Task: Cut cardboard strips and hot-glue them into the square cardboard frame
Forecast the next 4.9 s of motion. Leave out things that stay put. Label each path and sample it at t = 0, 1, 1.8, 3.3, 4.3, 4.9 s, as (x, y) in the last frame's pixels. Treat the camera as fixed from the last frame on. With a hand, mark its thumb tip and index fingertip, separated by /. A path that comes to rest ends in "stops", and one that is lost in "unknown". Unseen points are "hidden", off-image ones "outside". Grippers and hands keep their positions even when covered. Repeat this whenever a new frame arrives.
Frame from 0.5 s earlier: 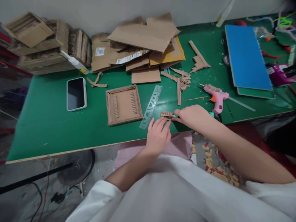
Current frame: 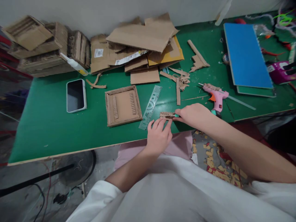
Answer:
black and green utility knife: (187, 115) (194, 116) (206, 121) (191, 123) stops
right hand: (174, 118)/(181, 115) (180, 118)/(188, 116) (194, 121)/(201, 120) (180, 123)/(187, 123) stops

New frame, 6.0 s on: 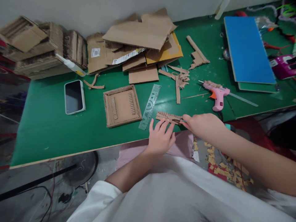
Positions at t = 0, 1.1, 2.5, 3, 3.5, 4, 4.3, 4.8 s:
black and green utility knife: (194, 123) (196, 124) (200, 125) (200, 125) (204, 125) stops
right hand: (185, 123)/(190, 122) (185, 124)/(191, 123) (190, 125)/(196, 124) (189, 125)/(196, 124) (194, 125)/(200, 124) stops

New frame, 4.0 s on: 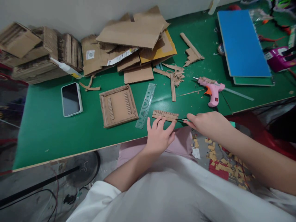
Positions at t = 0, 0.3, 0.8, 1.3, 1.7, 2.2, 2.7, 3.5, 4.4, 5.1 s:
black and green utility knife: (198, 121) (197, 121) (197, 121) (196, 121) (196, 120) (196, 123) (198, 123) (196, 123) (199, 128) (198, 125)
right hand: (188, 122)/(194, 121) (187, 121)/(194, 121) (187, 121)/(193, 121) (184, 121)/(191, 120) (186, 121)/(192, 121) (186, 122)/(192, 122) (187, 122)/(194, 122) (186, 123)/(193, 122) (188, 125)/(197, 127) (186, 124)/(194, 124)

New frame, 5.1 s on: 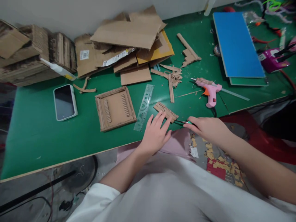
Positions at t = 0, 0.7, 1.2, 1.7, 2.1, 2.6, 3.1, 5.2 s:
black and green utility knife: (197, 126) (204, 124) (200, 122) (210, 124) (221, 126) (226, 115) (219, 112) (194, 123)
notched corrugated cardboard strip: (166, 113) (168, 114) (166, 121) stops
left hand: (170, 130)/(171, 119) (167, 121)/(169, 111) (162, 126)/(159, 113) (156, 132)/(154, 114) (161, 135)/(151, 120) (165, 134)/(154, 125) (170, 139)/(170, 126) (170, 139)/(173, 125)
right hand: (185, 126)/(193, 125) (196, 128)/(189, 116) (198, 126)/(198, 107) unknown

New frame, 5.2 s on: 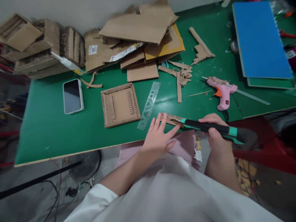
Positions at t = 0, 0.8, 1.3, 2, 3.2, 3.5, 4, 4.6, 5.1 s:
black and green utility knife: (203, 126) (208, 118) (196, 115) (190, 119) (185, 117) (185, 117) (186, 117) (188, 117) (191, 118)
notched corrugated cardboard strip: (172, 120) (169, 115) (169, 116) (165, 117) stops
left hand: (174, 141)/(179, 126) (173, 134)/(174, 120) (171, 134)/(174, 119) (167, 135)/(166, 120) (167, 134)/(167, 120) stops
right hand: (209, 127)/(200, 122) (226, 137)/(212, 109) (196, 130)/(202, 114) (186, 124)/(189, 119) (181, 120)/(188, 117) (181, 121)/(188, 117) (183, 120)/(190, 117) (185, 120)/(192, 117) (186, 120)/(195, 117)

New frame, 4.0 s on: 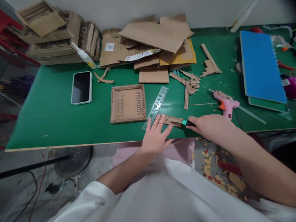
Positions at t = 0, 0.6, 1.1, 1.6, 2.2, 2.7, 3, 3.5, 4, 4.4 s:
black and green utility knife: (191, 123) (193, 124) (196, 125) (202, 125) (211, 125) (200, 120) (195, 125) (190, 123) (184, 124) (181, 123)
left hand: (173, 139)/(172, 125) (173, 139)/(172, 125) (174, 138)/(174, 125) (174, 139)/(175, 125) (171, 136)/(173, 126) (167, 133)/(169, 129) (166, 132)/(168, 127) (167, 131)/(171, 122) (171, 132)/(173, 120) (172, 132)/(172, 119)
right hand: (189, 126)/(195, 124) (191, 126)/(197, 124) (192, 126)/(199, 125) (196, 128)/(205, 127) (204, 123)/(202, 129) (197, 114)/(190, 116) (189, 122)/(185, 125) (188, 128)/(186, 115) (186, 128)/(179, 114) (183, 126)/(177, 113)

